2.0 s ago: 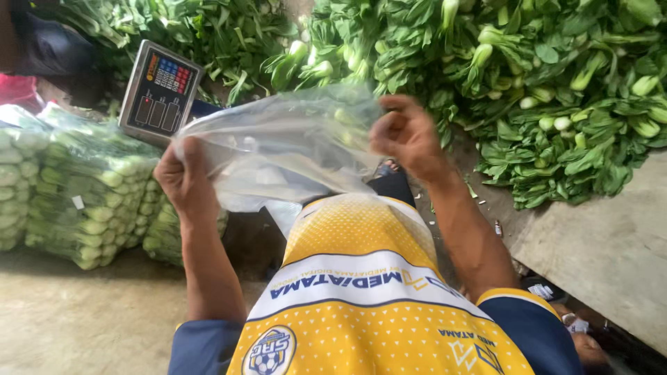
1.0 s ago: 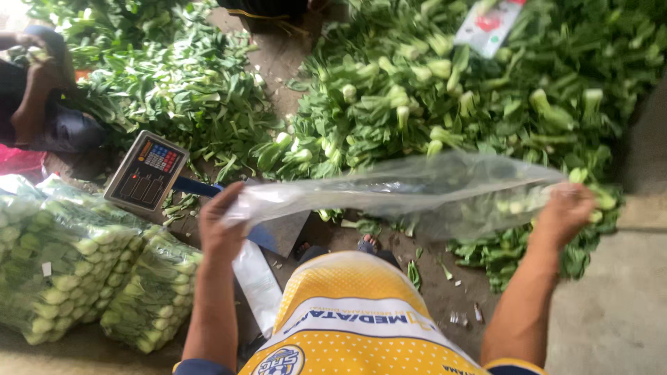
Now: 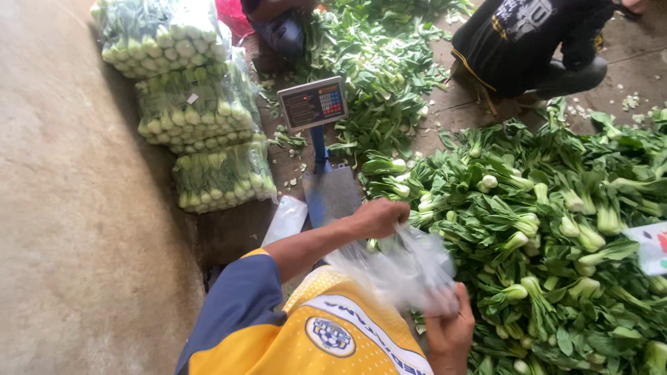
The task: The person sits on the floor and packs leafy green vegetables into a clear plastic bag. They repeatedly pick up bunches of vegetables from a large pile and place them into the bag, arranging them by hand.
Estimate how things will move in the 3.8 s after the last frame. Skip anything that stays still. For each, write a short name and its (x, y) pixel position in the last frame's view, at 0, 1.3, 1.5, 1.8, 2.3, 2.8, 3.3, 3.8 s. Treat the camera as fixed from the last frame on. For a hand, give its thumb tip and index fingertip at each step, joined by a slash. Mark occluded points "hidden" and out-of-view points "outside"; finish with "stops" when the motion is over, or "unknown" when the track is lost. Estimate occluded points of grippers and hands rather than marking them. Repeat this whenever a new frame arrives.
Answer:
clear plastic bag: (401, 269) (413, 270) (393, 282) (424, 307) (401, 301) (404, 306) (405, 300) (398, 296)
left hand: (402, 234)/(404, 222) (378, 250)/(382, 231) (340, 201)/(347, 187) (386, 257)/(392, 245) (352, 217)/(366, 205) (357, 270)/(381, 243) (379, 240)/(389, 236) (346, 236)/(356, 219)
right hand: (431, 294)/(440, 285) (471, 312)/(467, 305) (461, 341)/(468, 322) (480, 353)/(504, 353) (448, 368)/(469, 363) (471, 353)/(473, 347) (466, 344)/(469, 337) (456, 343)/(472, 331)

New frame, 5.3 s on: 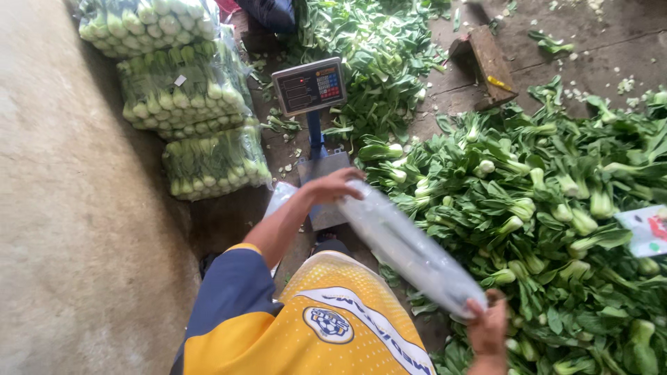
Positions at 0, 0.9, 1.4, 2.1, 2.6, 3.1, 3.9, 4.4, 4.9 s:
clear plastic bag: (409, 250) (412, 253) (399, 253) (420, 265) (410, 321) (406, 371) (411, 348) (408, 336) (392, 332)
left hand: (368, 196)/(372, 172) (371, 213)/(384, 199) (340, 194)/(351, 184) (358, 210)/(368, 183) (371, 254)/(374, 249) (380, 293)/(391, 286) (413, 320)/(418, 314) (413, 320)/(410, 309) (380, 299)/(392, 301)
right hand: (484, 287)/(474, 281) (461, 276)/(453, 270) (457, 290)/(467, 291) (467, 323)/(500, 299) (420, 369)/(426, 364) outside outside (396, 345)/(405, 341) (377, 356)/(395, 360)

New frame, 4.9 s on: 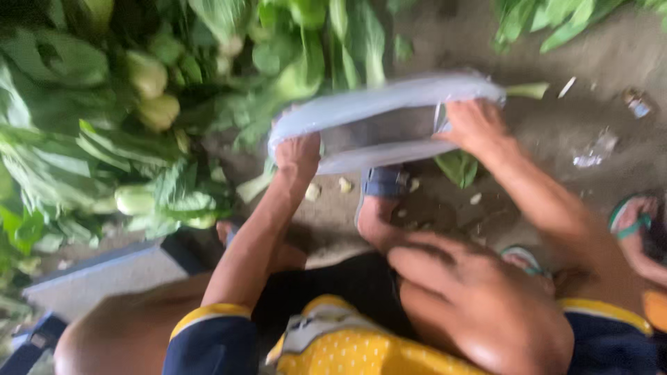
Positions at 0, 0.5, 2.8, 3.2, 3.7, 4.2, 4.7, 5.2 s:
clear plastic bag: (384, 125) (357, 136) (423, 142) stops
bunch of bok choy: hidden hidden (190, 134) (265, 100) (255, 177) (259, 177) (278, 163) (282, 124)
left hand: (312, 146)/(315, 113) (264, 225)/(241, 178) (231, 124)/(168, 94) (257, 101)/(247, 48) (229, 176)/(229, 144) (234, 174)/(231, 144) (258, 156)/(247, 123) (292, 127)/(243, 80)
right hand: (438, 140)/(451, 93) (398, 94)/(391, 73) unknown

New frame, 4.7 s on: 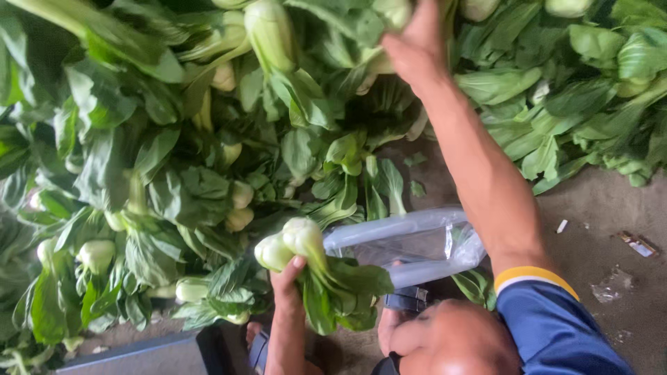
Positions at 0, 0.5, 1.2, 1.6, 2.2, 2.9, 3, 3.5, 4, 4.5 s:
clear plastic bag: (409, 248) (409, 248) (409, 248) (366, 242) (344, 235) (343, 240) (339, 242) (338, 249) (357, 258) (384, 276)
bunch of bok choy: (311, 269) (318, 237) (421, 254) (355, 258) (350, 257) (339, 258) (335, 259) (371, 253) (352, 270) (366, 280)
left hand: (297, 260)/(292, 235) (328, 237)/(299, 205) (391, 273)/(360, 236) (331, 239)/(327, 229) (318, 223)/(315, 217) (321, 256)/(308, 247) (323, 241)/(307, 231) (324, 252)/(308, 235) (312, 288)/(298, 277) (367, 312)/(363, 261)
right hand: (380, 27)/outside (426, 183)/(444, 146) (423, 285)/(442, 224) (381, 281)/(358, 233) (341, 243)/(335, 223) (349, 270)/(333, 241) (347, 285)/(327, 246) (353, 291)/(337, 259) (354, 306)/(326, 270) (465, 253)/(463, 231)

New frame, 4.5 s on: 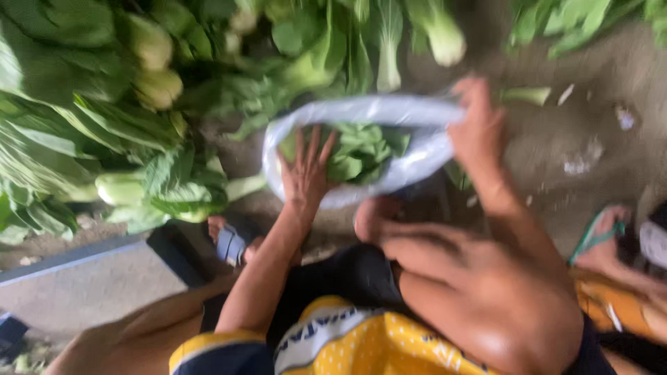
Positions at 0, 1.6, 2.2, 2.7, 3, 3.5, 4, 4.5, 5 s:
clear plastic bag: (367, 148) (374, 144) (374, 144) (374, 144) (374, 144) (374, 144) (374, 144) (351, 137) (376, 133)
bunch of bok choy: (339, 154) (316, 149) stops
bunch of bok choy: hidden (271, 137) (271, 107) (227, 86) (210, 103) (288, 70) (329, 145) (381, 126) (393, 122)
left hand: (339, 187)/(335, 131) (332, 123)/(290, 76) (329, 96)/(286, 54) (303, 90)/(244, 37) (233, 113)/(189, 75) (314, 92)/(280, 51) (357, 170)/(336, 137) (380, 153)/(370, 115) (391, 145)/(391, 100)
right hand: (456, 117)/(460, 90) outside outside (282, 34)/outside outside (342, 86)/outside (400, 155)/(391, 107) (427, 111)/(433, 96) (448, 117)/(459, 98)

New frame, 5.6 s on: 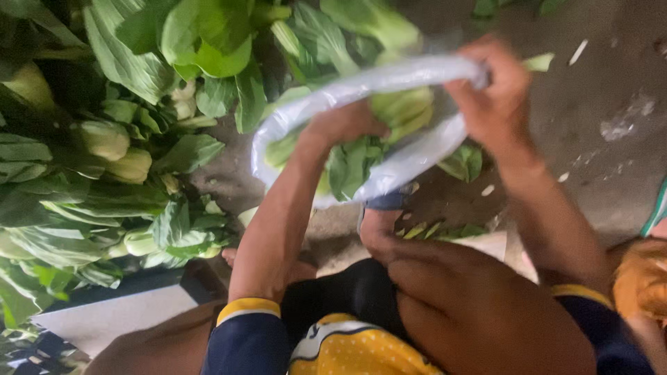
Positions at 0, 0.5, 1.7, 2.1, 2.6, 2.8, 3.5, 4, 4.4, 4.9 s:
clear plastic bag: (365, 127) (379, 115) (355, 139) (336, 133) (335, 144) (345, 137) (295, 142) (316, 148) (300, 148) (297, 144)
bunch of bok choy: (388, 123) (407, 108) (388, 122) (386, 125) (388, 133) (379, 122) (323, 120) (347, 124) (324, 124) (315, 129)
left hand: (389, 132)/(378, 89) (408, 130)/(392, 59) (409, 126)/(388, 84) (400, 110)/(369, 68) (377, 113)/(381, 86) (349, 128)/(341, 106) (317, 161)/(317, 141) (375, 147)/(375, 125) (372, 121)/(365, 96) (365, 99)/(349, 78)
right hand: (439, 78)/(449, 62) (469, 71)/(469, 74) (432, 98)/(443, 92) (399, 110)/(410, 71) (377, 93)/(383, 84) (401, 82)/(407, 62) (379, 125)/(383, 108) (410, 132)/(414, 123) (358, 109)/(368, 102) (360, 103)/(366, 93)

